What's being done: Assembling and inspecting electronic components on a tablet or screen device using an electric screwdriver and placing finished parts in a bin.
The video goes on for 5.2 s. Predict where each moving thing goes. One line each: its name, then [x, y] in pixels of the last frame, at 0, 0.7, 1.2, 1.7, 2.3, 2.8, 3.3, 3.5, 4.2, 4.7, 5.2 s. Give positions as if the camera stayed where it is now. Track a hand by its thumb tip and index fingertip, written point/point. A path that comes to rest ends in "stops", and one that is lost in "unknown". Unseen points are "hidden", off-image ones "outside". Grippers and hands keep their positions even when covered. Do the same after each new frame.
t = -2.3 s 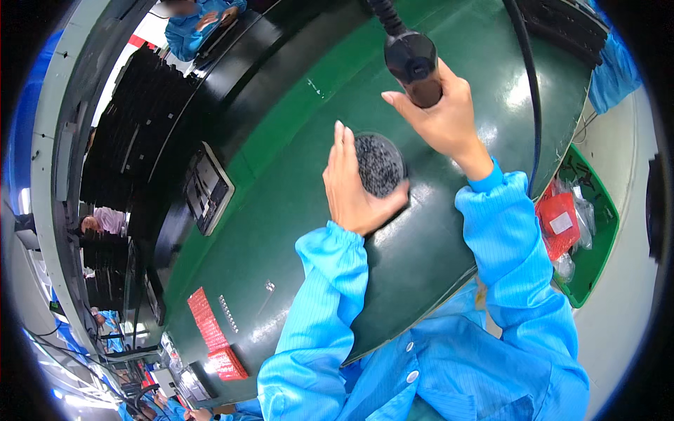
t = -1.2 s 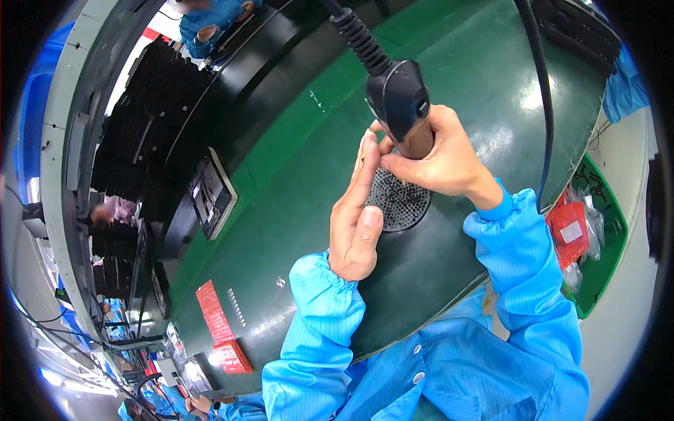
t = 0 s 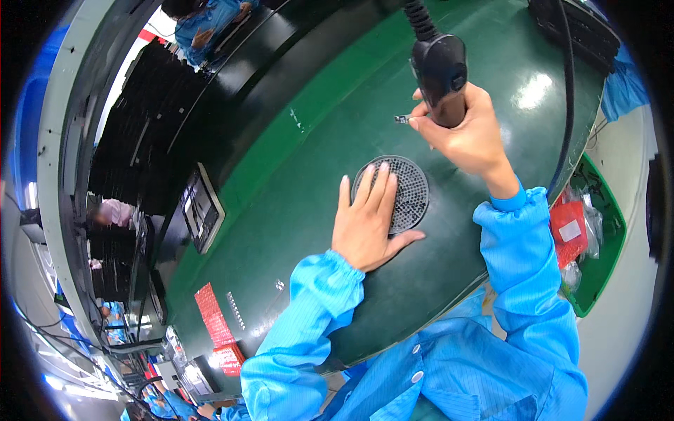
black electric screwdriver: [442, 79] [434, 80] [439, 79] [444, 77] [439, 82] [435, 78] [436, 79] [437, 80] [432, 83] [431, 82] [426, 83]
round perforated screw tray: [392, 194] [393, 186] [396, 187] [389, 183] [375, 184] [379, 192] [384, 200] stops
left hand: [422, 240]/[393, 177] [420, 263]/[400, 204] [425, 230]/[390, 164] [419, 205]/[379, 156] [407, 205]/[365, 169] [366, 196]/[351, 174] [358, 199]/[353, 189] [369, 209]/[368, 200] [371, 207]/[370, 201] stops

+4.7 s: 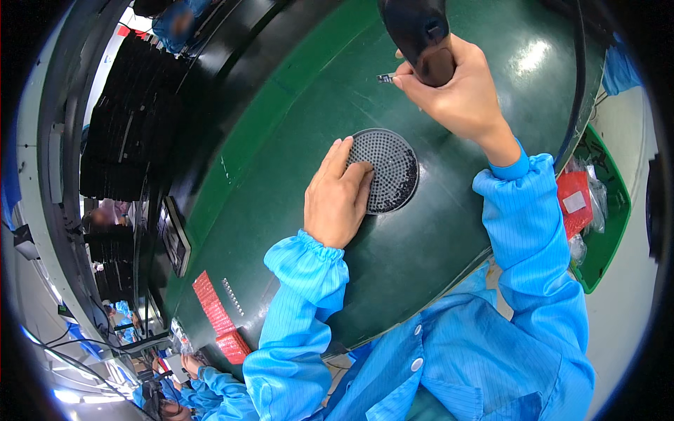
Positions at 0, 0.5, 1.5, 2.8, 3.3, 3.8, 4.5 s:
left hand: [367, 176]/[364, 167] [369, 176]/[367, 170] [370, 187]/[367, 177] [370, 186]/[368, 181] [369, 187]/[369, 179] [369, 184]/[367, 177] [377, 227]/[366, 198]

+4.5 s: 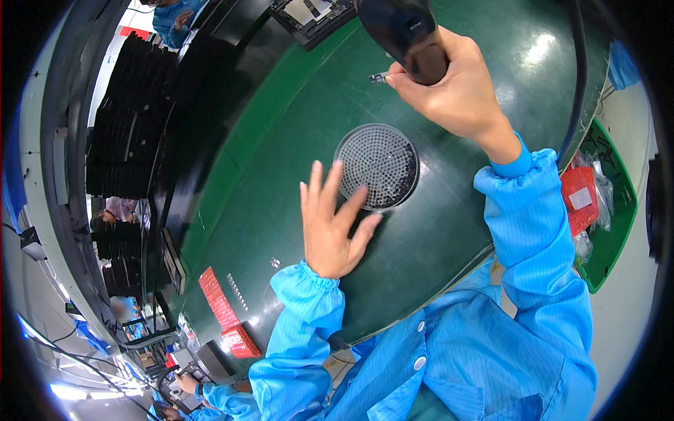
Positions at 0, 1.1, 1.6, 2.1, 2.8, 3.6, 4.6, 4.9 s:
round perforated screw tray: [376, 166] [377, 166] [376, 167] [377, 167] [378, 167] [375, 168] [420, 184] [422, 184]
left hand: [377, 222]/[366, 193] [372, 208]/[351, 179] [402, 219]/[376, 171] [403, 205]/[371, 158] [384, 158]/[381, 148] [344, 183]/[333, 149] [444, 228]/[419, 164] [411, 208]/[393, 157]

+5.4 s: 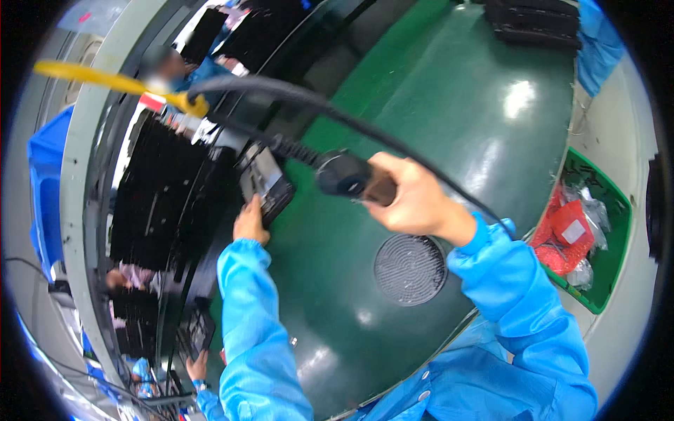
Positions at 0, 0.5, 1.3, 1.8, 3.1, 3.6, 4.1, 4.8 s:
black electric screwdriver: [356, 179] [408, 128] [309, 294] [345, 250] [369, 206] [349, 197] [269, 287] [229, 290]
small circuit board strip: [356, 200] [380, 176] [300, 332] hidden hidden hidden hidden hidden
open tablet assembly: [264, 181] [299, 279] [329, 297] [329, 297] [329, 297] [329, 297] [329, 297] [326, 302]
left hand: [259, 230]/[255, 198] [347, 324]/[327, 301] [324, 344]/[296, 320] [306, 325]/[304, 318] [309, 336]/[301, 333] [305, 326]/[303, 322] [299, 297]/[299, 295] [305, 295]/[299, 295]
right hand: [373, 199]/[369, 184] [388, 173]/[389, 155] [303, 336]/[292, 309] [311, 292]/[310, 262] [336, 252]/[341, 234] [333, 235]/[336, 214] [266, 295]/[256, 272] [233, 306]/[230, 293]

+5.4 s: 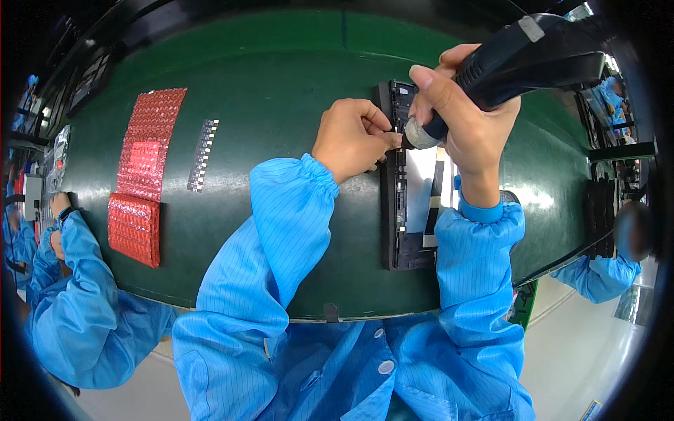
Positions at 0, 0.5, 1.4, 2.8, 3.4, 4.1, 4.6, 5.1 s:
black electric screwdriver: [495, 74] [562, 127] [585, 201] [502, 63] [563, 111] [577, 170] [560, 133] [538, 131]
open tablet assembly: [423, 177] [431, 180] [393, 172] [430, 178] [425, 177] [367, 124] [313, 5] [295, 22]
left hand: [398, 142]/[385, 135] [401, 141]/[384, 135] [383, 133]/[366, 130] [393, 128]/[385, 131] [387, 128]/[380, 129] [402, 217]/[419, 193] [341, 37]/[338, 17] [359, 69]/[341, 52]
right hand: [420, 73]/[436, 62] [495, 104]/[515, 82] [539, 176]/[550, 172] [428, 59]/[444, 47] [497, 80]/[515, 71] [551, 153]/[560, 152] [525, 161]/[531, 159] [512, 178]/[540, 162]

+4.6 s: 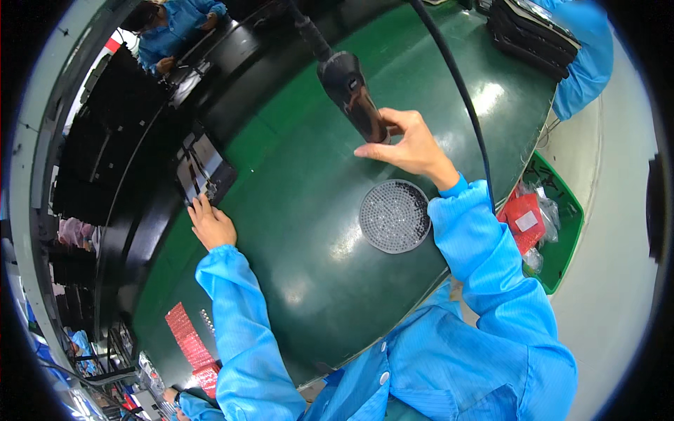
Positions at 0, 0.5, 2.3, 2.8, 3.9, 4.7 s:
black electric screwdriver: [353, 97] [333, 134] stops
round perforated screw tray: [395, 216] [395, 216] [395, 216] [395, 216] [395, 216] [338, 255]
open tablet assembly: [203, 168] [208, 187] stops
clear plastic bag: hidden hidden [578, 95] [241, 241] [287, 239] [241, 352]
left hand: [216, 206]/[203, 196] [240, 215]/[226, 212] [272, 241]/[269, 208] [201, 279]/[215, 259] [276, 266]/[260, 254] [204, 357]/[205, 332]
right hand: [362, 154]/[372, 138] [355, 191]/[377, 133] unknown

